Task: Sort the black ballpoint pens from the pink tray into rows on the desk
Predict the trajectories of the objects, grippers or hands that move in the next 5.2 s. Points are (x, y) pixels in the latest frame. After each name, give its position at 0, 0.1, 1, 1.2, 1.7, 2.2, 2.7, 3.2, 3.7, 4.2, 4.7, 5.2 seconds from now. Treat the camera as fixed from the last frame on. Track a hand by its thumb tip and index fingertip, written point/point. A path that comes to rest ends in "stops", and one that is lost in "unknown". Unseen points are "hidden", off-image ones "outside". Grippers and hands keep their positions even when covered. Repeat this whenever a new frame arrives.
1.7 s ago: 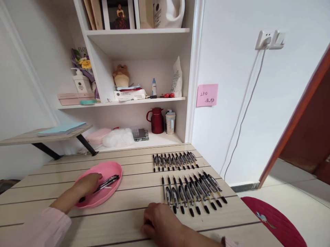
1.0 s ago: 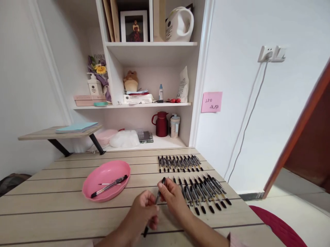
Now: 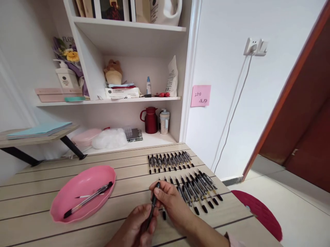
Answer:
black ballpoint pen: (152, 208) (153, 207) (152, 210) (153, 208) (148, 216) (140, 212) (137, 210) (137, 209) (138, 210) (141, 214) (143, 219) (142, 220)
clear and black pen cap: (156, 190) (157, 189) (158, 189) (159, 187) (158, 187) (164, 179) (154, 194) (156, 198) (158, 197) (157, 202) stops
small silver pen tip cone: hidden hidden hidden hidden hidden (145, 184) (141, 182) (141, 182) (142, 182) (147, 184) (151, 191) (150, 190)
left hand: (154, 204)/(156, 217) (154, 204)/(157, 217) (156, 205)/(159, 221) (155, 206)/(161, 209) (153, 205)/(159, 207) (144, 199)/(148, 195) (141, 197)/(145, 192) (141, 195)/(145, 192) (141, 196)/(146, 193) (146, 199)/(150, 197) (150, 202)/(153, 206) (150, 203)/(152, 207)
right hand: (155, 189)/(152, 191) (155, 191)/(152, 189) (154, 193)/(152, 188) (158, 190)/(154, 184) (158, 188)/(155, 179) (162, 180)/(163, 170) (157, 201)/(154, 196) (154, 199)/(154, 192) (156, 199)/(156, 192) (154, 184)/(158, 191) (148, 185)/(153, 192) (149, 185)/(152, 193)

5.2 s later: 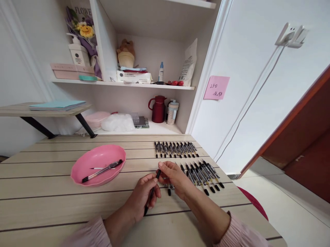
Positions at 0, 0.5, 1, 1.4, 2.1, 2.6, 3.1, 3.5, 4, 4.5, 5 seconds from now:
black ballpoint pen: (152, 191) (152, 190) (153, 189) (149, 187) (149, 188) (150, 188) (155, 184) (159, 182) (161, 179) stops
small silver pen tip cone: (160, 168) (160, 169) (163, 161) (166, 175) hidden hidden hidden hidden hidden hidden hidden
left hand: (159, 179)/(161, 183) (159, 179)/(160, 183) (158, 180)/(161, 183) (154, 176)/(157, 176) (154, 176)/(157, 177) (156, 177)/(158, 176) (158, 175)/(158, 170) (160, 173)/(160, 168) (162, 170)/(162, 166) (161, 169)/(161, 165) (159, 170)/(160, 165)
right hand: (160, 163)/(161, 171) (159, 165)/(159, 169) (165, 158)/(163, 159) (166, 176)/(168, 177) (170, 191)/(168, 193) (171, 192)/(169, 193) (171, 192)/(173, 197) (173, 193)/(173, 198) (173, 193)/(174, 200) (185, 202)/(187, 212) (184, 208)/(186, 217)

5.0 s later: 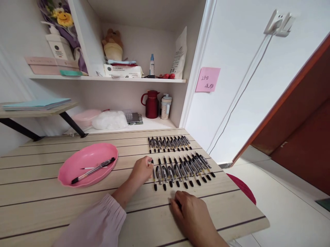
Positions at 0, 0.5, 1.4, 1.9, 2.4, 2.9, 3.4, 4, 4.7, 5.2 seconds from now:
black ballpoint pen: (93, 171) (93, 171) (93, 171) (112, 173) (133, 176) (156, 179) (148, 180) (141, 175) stops
clear and black pen cap: (109, 162) (109, 162) (109, 162) (124, 162) (142, 162) (161, 162) (167, 153) (145, 144) (145, 142) (141, 143)
small silver pen tip cone: hidden hidden hidden hidden hidden hidden (150, 157) (141, 155) stops
left hand: (152, 165)/(153, 160) (153, 166)/(155, 161) (144, 158)/(145, 153) unknown
right hand: (176, 200)/(178, 208) (165, 185)/(166, 188) (167, 202)/(167, 204) (166, 211)/(166, 212) (166, 202)/(167, 210) (161, 154)/(158, 157) (169, 145)/(166, 146) (143, 141)/(145, 138) (141, 136)/(144, 134) (136, 150)/(142, 155)

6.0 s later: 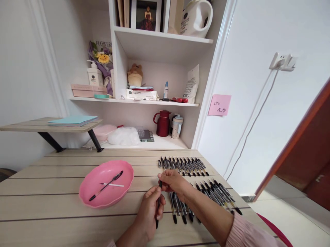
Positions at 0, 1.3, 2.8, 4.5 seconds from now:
black ballpoint pen: (158, 202) (156, 200) (153, 195) (159, 166)
small silver pen tip cone: (160, 179) (166, 168) hidden hidden
left hand: (162, 187)/(164, 192) (158, 186)/(161, 188) (156, 184)/(157, 182) (148, 153)/(146, 151)
right hand: (158, 172)/(161, 181) (164, 165)/(165, 165) (171, 188)/(170, 191) (162, 246)/(160, 242)

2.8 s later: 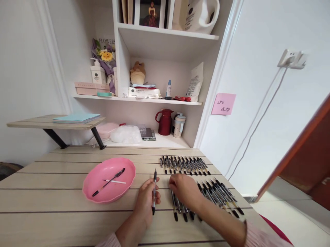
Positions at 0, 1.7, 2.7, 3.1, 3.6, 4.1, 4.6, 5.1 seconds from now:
black ballpoint pen: (154, 192) (160, 165) stops
black ballpoint pen: (109, 182) hidden (178, 206) (181, 204) (181, 205) (165, 215) (154, 203) (152, 202)
clear and black pen cap: (121, 173) hidden (184, 199) (187, 195) (190, 191) (193, 181) (168, 192) (167, 197)
small silver pen tip cone: hidden hidden hidden hidden hidden (171, 188) (157, 177) (156, 176)
left hand: (157, 182)/(159, 180) (150, 151)/(147, 149) (176, 206)/(171, 206) (179, 207)/(174, 210) (178, 211)/(176, 216) (171, 201)/(170, 200) (160, 189)/(159, 189) (158, 188)/(157, 188)
right hand: (173, 186)/(172, 188) (163, 242)/(161, 238) (178, 202)/(174, 200) (179, 197)/(178, 199) (182, 191)/(181, 196) (187, 180)/(186, 174) (168, 199)/(165, 192) (166, 189)/(163, 188)

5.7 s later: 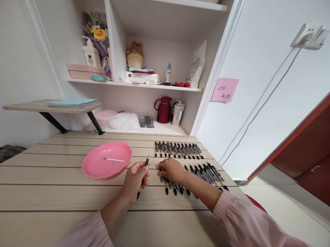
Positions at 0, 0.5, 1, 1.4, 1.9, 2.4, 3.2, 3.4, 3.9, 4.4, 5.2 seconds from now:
black ballpoint pen: (143, 177) (147, 181) (148, 184) (148, 185) (150, 185) (149, 187) (149, 187) (150, 187) (147, 185) stops
small silver pen tip cone: (148, 156) (154, 161) (156, 166) (156, 165) (158, 163) (157, 167) (157, 167) (158, 164) (165, 165) (166, 173) hidden
left hand: (151, 167)/(150, 167) (155, 172)/(154, 173) (156, 174)/(154, 178) (157, 175)/(153, 179) (157, 174)/(155, 179) (157, 174)/(156, 180) (156, 174)/(156, 180) (156, 173)/(157, 180) (152, 171)/(155, 174) stops
right hand: (160, 175)/(159, 172) (161, 164)/(160, 170) (155, 162)/(159, 168) (156, 162)/(158, 168) (157, 160)/(157, 167) (155, 163)/(157, 168) (156, 162)/(158, 169) (157, 162)/(157, 165) (164, 165)/(166, 166) (168, 177)/(165, 177) (167, 187)/(166, 188)

